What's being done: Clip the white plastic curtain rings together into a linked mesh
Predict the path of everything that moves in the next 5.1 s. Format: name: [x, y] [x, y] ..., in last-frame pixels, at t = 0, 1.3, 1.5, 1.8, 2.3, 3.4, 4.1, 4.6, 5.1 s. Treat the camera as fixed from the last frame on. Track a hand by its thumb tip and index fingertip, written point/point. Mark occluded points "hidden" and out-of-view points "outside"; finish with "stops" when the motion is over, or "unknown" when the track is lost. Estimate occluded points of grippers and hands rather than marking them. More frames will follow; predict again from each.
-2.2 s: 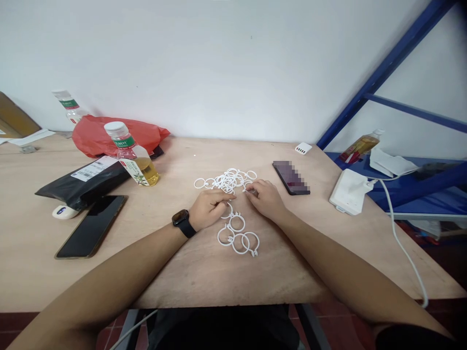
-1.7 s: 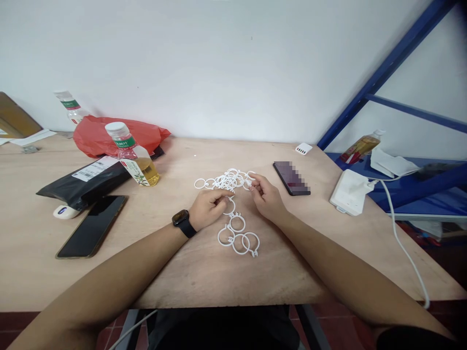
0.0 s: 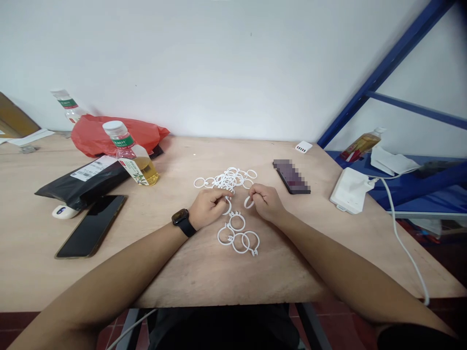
white plastic curtain ring: [225, 206] [222, 211] [223, 213] [222, 212] [226, 213] [233, 223] stops
white plastic curtain ring: [249, 201] [252, 213] stops
white plastic curtain ring: [247, 183] [247, 184] [248, 182] [249, 180] [247, 178] [247, 191] [251, 186] [251, 192] [251, 199]
white plastic curtain ring: hidden hidden hidden hidden hidden [228, 199] [226, 202] [219, 208] [217, 220]
left hand: [222, 200]/[234, 197] [221, 202]/[228, 208] [222, 205]/[228, 210] [220, 204]/[227, 209] [226, 207]/[241, 207] [221, 195]/[230, 193] [219, 198]/[227, 198] [218, 195]/[227, 200] [219, 196]/[228, 196]
right hand: [255, 195]/[252, 200] [250, 189]/[249, 190] [252, 187]/[250, 188] [253, 186]/[251, 187] [252, 185]/[250, 186] [247, 191]/[242, 184] [252, 185]/[249, 182] [257, 189]/[249, 187] [257, 191]/[248, 193]

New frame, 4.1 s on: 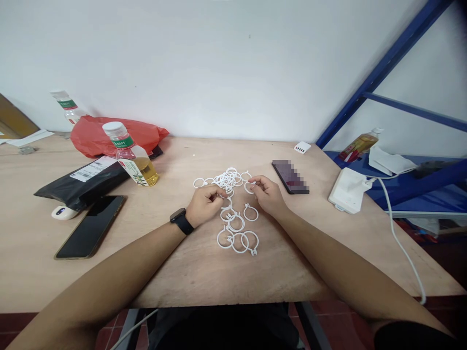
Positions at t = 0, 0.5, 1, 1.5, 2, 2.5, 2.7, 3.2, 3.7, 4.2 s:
white plastic curtain ring: [250, 187] [250, 192] [250, 199] [250, 199] [242, 201] stops
white plastic curtain ring: [225, 202] [219, 208] [216, 220] stops
white plastic curtain ring: hidden hidden hidden hidden hidden hidden hidden [247, 182] [247, 190] [247, 192]
white plastic curtain ring: [198, 183] [198, 183] [198, 183] [205, 184] [210, 184] [222, 189] [223, 190] [226, 192] [223, 195] [222, 196]
left hand: [219, 198]/[227, 198] [217, 195]/[227, 200] [219, 197]/[227, 196] [210, 189]/[214, 185] [213, 187]/[214, 188] [227, 193]/[230, 192] [233, 201]/[236, 200] [229, 192]/[228, 192] [220, 194]/[229, 194] [217, 195]/[224, 200]
right hand: [251, 185]/[249, 183] [257, 189]/[248, 187] [256, 191]/[247, 194] [255, 193]/[244, 194] [243, 192]/[241, 196] [241, 198]/[235, 190] [238, 202]/[235, 197] [246, 189]/[248, 179] [250, 188]/[246, 183] [254, 190]/[246, 184]

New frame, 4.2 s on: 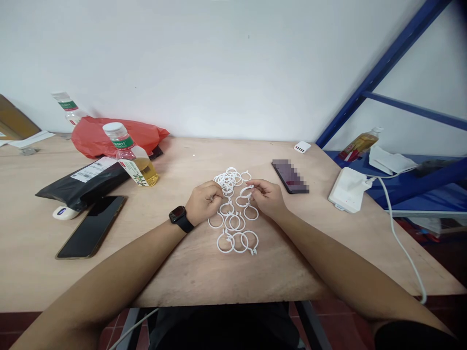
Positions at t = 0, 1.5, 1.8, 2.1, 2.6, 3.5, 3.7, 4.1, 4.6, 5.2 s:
white plastic curtain ring: [247, 192] [253, 198] [242, 201] stops
white plastic curtain ring: [245, 176] [245, 176] [245, 176] [246, 177] [252, 185] [257, 187] [256, 188] [252, 188] [251, 189] [253, 194]
white plastic curtain ring: hidden hidden hidden [219, 195] [221, 189] [220, 190] [220, 191] [218, 200] [226, 204] [221, 200]
left hand: [217, 195]/[223, 200] [214, 192]/[227, 189] [213, 192]/[227, 190] [216, 191]/[226, 188] [215, 185]/[223, 184] [217, 188]/[225, 187] [214, 191]/[226, 188] [213, 192]/[225, 192] [221, 194]/[230, 192] [220, 196]/[224, 193]

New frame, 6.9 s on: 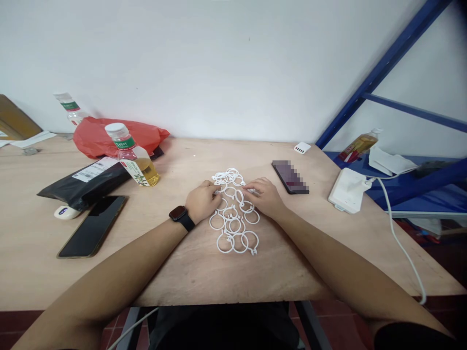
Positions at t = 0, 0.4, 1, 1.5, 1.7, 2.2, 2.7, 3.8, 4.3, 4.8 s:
white plastic curtain ring: [239, 196] [243, 192] [244, 192] [254, 185] [254, 185] [250, 190] [249, 190] [248, 188] [248, 189] [254, 195]
white plastic curtain ring: hidden hidden [219, 184] [219, 177] [219, 175] [221, 178] [220, 177] [219, 189] [221, 196] [226, 208]
left hand: [221, 193]/[222, 190] [220, 190]/[223, 185] [217, 191]/[221, 189] [216, 184]/[218, 182] [216, 183]/[219, 179] [218, 184]/[222, 180] [216, 183]/[217, 183] [212, 191]/[223, 192] [212, 192]/[222, 196] [224, 199]/[230, 200]
right hand: [242, 191]/[241, 189] [248, 187]/[244, 184] [250, 185]/[249, 185] [256, 180]/[254, 172] [256, 180]/[251, 175] [252, 185]/[252, 184] [251, 187]/[250, 183] [250, 187]/[247, 185] [255, 188]/[251, 188] [262, 189]/[257, 193]

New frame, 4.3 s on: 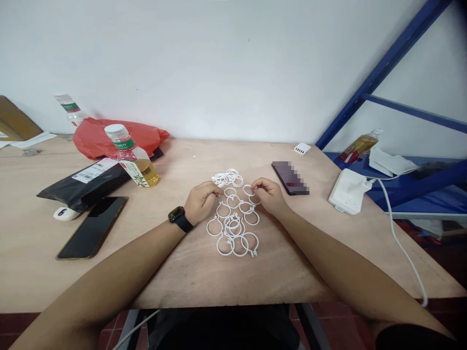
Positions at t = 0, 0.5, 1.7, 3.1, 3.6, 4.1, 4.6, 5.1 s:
white plastic curtain ring: [248, 190] [254, 196] [246, 204] [246, 207] [246, 207] hidden hidden hidden
white plastic curtain ring: [221, 197] [226, 209] [222, 211] [222, 211] [222, 211] [222, 211] [222, 211] hidden
white plastic curtain ring: hidden hidden hidden [247, 187] [247, 194] [248, 199] stops
left hand: [211, 193]/[222, 197] [224, 200]/[230, 201] [216, 186]/[214, 186] [214, 190]/[222, 188] [212, 193]/[222, 196] [211, 191]/[222, 195] [217, 201]/[230, 199] [217, 187]/[223, 187]
right hand: [256, 189]/[252, 189] [262, 190]/[257, 194] [243, 197]/[238, 195] [251, 188]/[246, 188] [259, 192]/[252, 196] [253, 193]/[245, 194] [243, 183]/[237, 181] [243, 180]/[241, 179]

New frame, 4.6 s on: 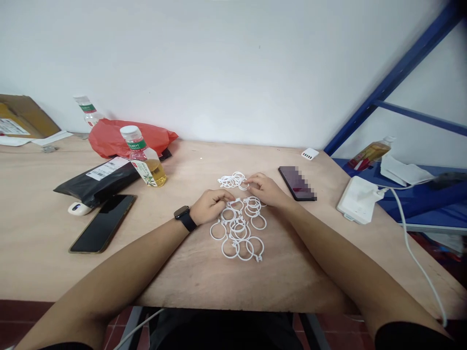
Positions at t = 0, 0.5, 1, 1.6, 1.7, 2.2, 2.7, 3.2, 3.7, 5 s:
white plastic curtain ring: [244, 184] [248, 177] [235, 192] [239, 192] [239, 192] [249, 189] [257, 178] [257, 179] [256, 183] [240, 194]
white plastic curtain ring: hidden [227, 188] [229, 190] [226, 194] [226, 194] [222, 196] [220, 199] [221, 199] [231, 200] [230, 201]
left hand: [222, 204]/[235, 202] [223, 189]/[228, 189] [228, 192]/[232, 184] [226, 194]/[228, 192] [224, 194]/[227, 193] [215, 192]/[222, 194] [215, 193]/[221, 199] [215, 194]/[220, 200] [222, 202]/[229, 196] [221, 194]/[222, 193]
right hand: [249, 187]/[243, 184] [249, 183]/[247, 182] [239, 198]/[232, 196] [242, 190]/[237, 188] [242, 192]/[239, 191] [250, 187]/[250, 185] [258, 179]/[258, 173] [261, 175]/[257, 174] [262, 180]/[258, 179] [244, 193]/[237, 192]

